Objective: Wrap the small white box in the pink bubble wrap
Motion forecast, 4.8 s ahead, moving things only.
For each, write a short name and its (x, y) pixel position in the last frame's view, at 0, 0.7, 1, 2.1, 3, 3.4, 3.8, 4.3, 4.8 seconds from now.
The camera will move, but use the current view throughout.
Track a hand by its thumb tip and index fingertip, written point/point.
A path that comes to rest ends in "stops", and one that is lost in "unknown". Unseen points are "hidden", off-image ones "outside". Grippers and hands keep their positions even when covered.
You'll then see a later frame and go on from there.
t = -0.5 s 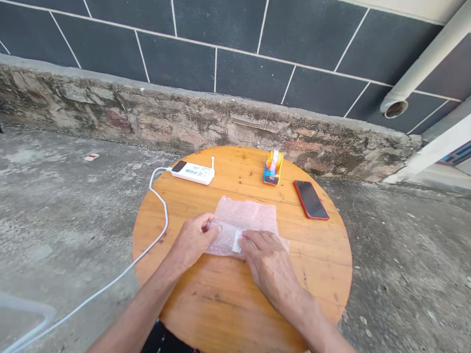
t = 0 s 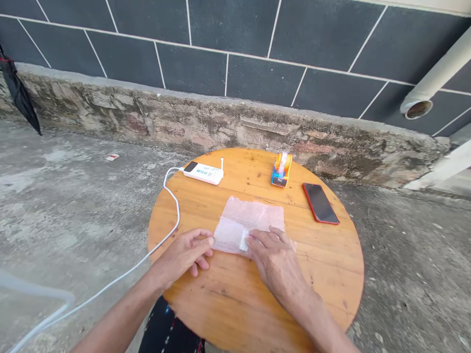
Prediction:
pink bubble wrap sheet: (250, 227) (251, 228) (251, 227) (259, 224) (259, 225) (259, 225) (260, 225) (263, 234) (263, 234)
small white box: (247, 241) (246, 240) (246, 240) (247, 242) (251, 244) (255, 245) stops
left hand: (216, 237)/(214, 241) (231, 237)/(226, 245) (232, 237)/(221, 220) (240, 235)/(241, 240) (233, 260)/(249, 253) (246, 248)/(252, 250) (246, 249)/(257, 244) (246, 251)/(256, 246) (244, 252)/(260, 248)
right hand: (254, 246)/(246, 245) (254, 247)/(246, 246) (252, 248)/(245, 245) (250, 249)/(244, 243) (255, 249)/(251, 238) (258, 253)/(253, 237) (257, 252)/(252, 234) (298, 254)/(300, 247) (282, 250)/(281, 249)

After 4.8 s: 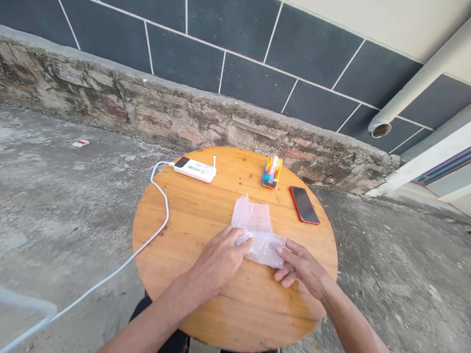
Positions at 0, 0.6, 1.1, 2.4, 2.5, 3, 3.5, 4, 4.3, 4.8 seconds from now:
pink bubble wrap sheet: (256, 232) (255, 232) (258, 231) (247, 223) (246, 223) (246, 222) (247, 222) (246, 221) (248, 221) (243, 219)
left hand: (238, 249)/(253, 245) (245, 251)/(251, 256) (241, 260)/(251, 254) (238, 245)/(253, 224) (238, 246)/(255, 219) (237, 247)/(249, 231) (240, 246)/(251, 246) (238, 246)/(252, 237) (238, 245)/(250, 244) (240, 246)/(244, 236)
right hand: (274, 247)/(271, 246) (267, 241)/(268, 252) (268, 240)/(269, 249) (246, 228)/(250, 240) (246, 228)/(249, 240) (251, 229)/(246, 239) (250, 237)/(244, 235) (251, 242)/(243, 233) (251, 245)/(245, 233) (252, 247)/(237, 225)

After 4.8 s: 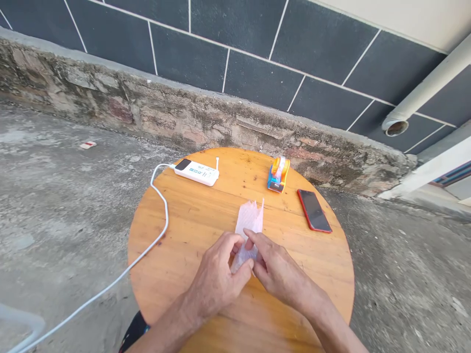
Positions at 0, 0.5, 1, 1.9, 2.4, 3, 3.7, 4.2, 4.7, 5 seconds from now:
pink bubble wrap sheet: (248, 229) (249, 230) (254, 235) (253, 248) (251, 248) (252, 249) (255, 245) (255, 245) (254, 246) (252, 249)
small white box: (244, 256) (246, 258) (250, 256) (252, 260) (252, 259) (253, 260) (255, 265) (256, 267) (257, 270) (257, 272)
left hand: (244, 261)/(249, 250) (244, 254)/(247, 253) (241, 256)/(247, 253) (238, 267)/(250, 269) (243, 263)/(254, 269) (243, 263)/(252, 270) (242, 263)/(250, 273) (240, 265)/(250, 274) (241, 266)/(249, 274) (244, 270)/(250, 279)
right hand: (258, 261)/(241, 236) (257, 263)/(245, 228) (258, 269)/(257, 256) (274, 244)/(259, 234) (264, 237)/(252, 242) (253, 239)/(245, 247) (261, 286)/(258, 249) (257, 286)/(253, 252) (261, 286)/(253, 256) (264, 288)/(253, 256)

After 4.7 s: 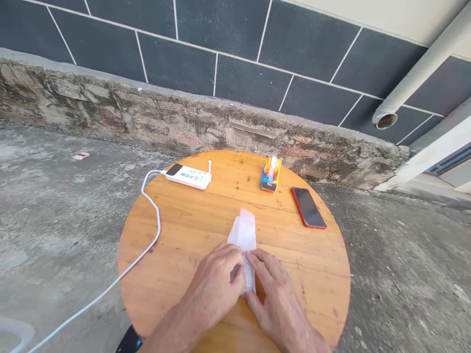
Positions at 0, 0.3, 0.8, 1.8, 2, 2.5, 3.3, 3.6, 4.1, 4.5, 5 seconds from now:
pink bubble wrap sheet: (245, 247) (242, 250) (243, 251) (241, 256) (241, 255) (240, 258) (241, 251) (240, 253) (240, 250) (240, 255) (239, 255)
small white box: (248, 271) (248, 273) (247, 276) (241, 284) (241, 283) (239, 284) (242, 280) (242, 283) (241, 279) stops
left hand: (232, 268)/(240, 276) (235, 272)/(240, 281) (233, 272)/(240, 279) (236, 269)/(246, 271) (236, 269)/(247, 271) (224, 299)/(237, 280) (236, 283)/(243, 293) (236, 284)/(242, 299) (235, 281)/(239, 294) (222, 277)/(240, 269) (228, 264)/(249, 258)
right hand: (254, 287)/(244, 257) (256, 289)/(244, 257) (257, 293)/(242, 266) (251, 295)/(241, 274) (248, 295)/(241, 274) (253, 296)/(242, 276) (255, 291)/(240, 278) (253, 281)/(242, 278) (244, 298)/(238, 282) (248, 287)/(240, 283) (249, 282)/(242, 282)

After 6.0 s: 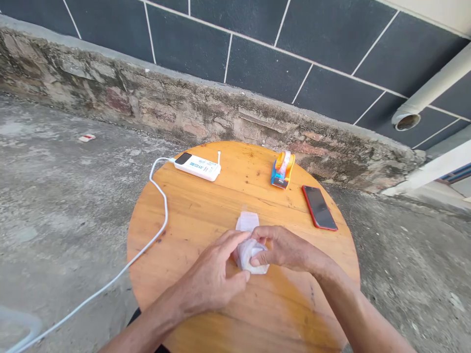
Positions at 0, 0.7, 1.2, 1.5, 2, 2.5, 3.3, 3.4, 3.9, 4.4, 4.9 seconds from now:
left hand: (240, 272)/(255, 237) (252, 261)/(263, 245) (254, 238)/(258, 234) (248, 233)/(251, 239) (247, 242)/(252, 232) (247, 242)/(249, 229) (246, 244)/(254, 237) (246, 244)/(255, 238) (247, 247)/(253, 242) stops
right hand: (252, 262)/(252, 252) (253, 264)/(248, 245) (254, 246)/(252, 244) (254, 241)/(254, 236) (263, 230)/(260, 236) (257, 228)/(255, 230) (257, 232)/(259, 239) (258, 233)/(260, 240) (260, 225)/(260, 230) (256, 230)/(253, 226) (257, 221)/(255, 214)

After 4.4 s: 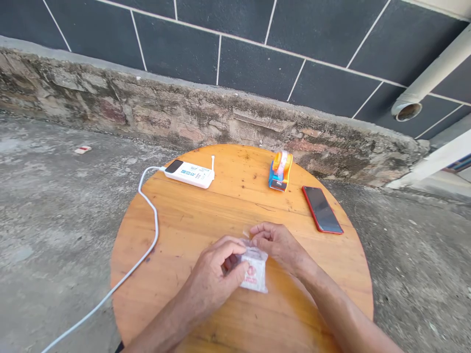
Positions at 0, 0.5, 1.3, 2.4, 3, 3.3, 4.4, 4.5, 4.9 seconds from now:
small white box: (252, 274) (252, 275) (252, 270) (251, 262) stops
left hand: (241, 263)/(248, 258) (242, 265)/(249, 260) (244, 261)/(247, 258) (247, 252)/(247, 237) (248, 252)/(253, 248) (246, 251)/(252, 250) (245, 252)/(249, 240) stops
right hand: (253, 241)/(250, 235) (252, 232)/(251, 222) (252, 234)/(250, 225) (252, 239)/(252, 230) (252, 241)/(251, 233) (252, 242)/(250, 233) (258, 240)/(255, 246) (259, 240)/(255, 246) (258, 243)/(254, 250)

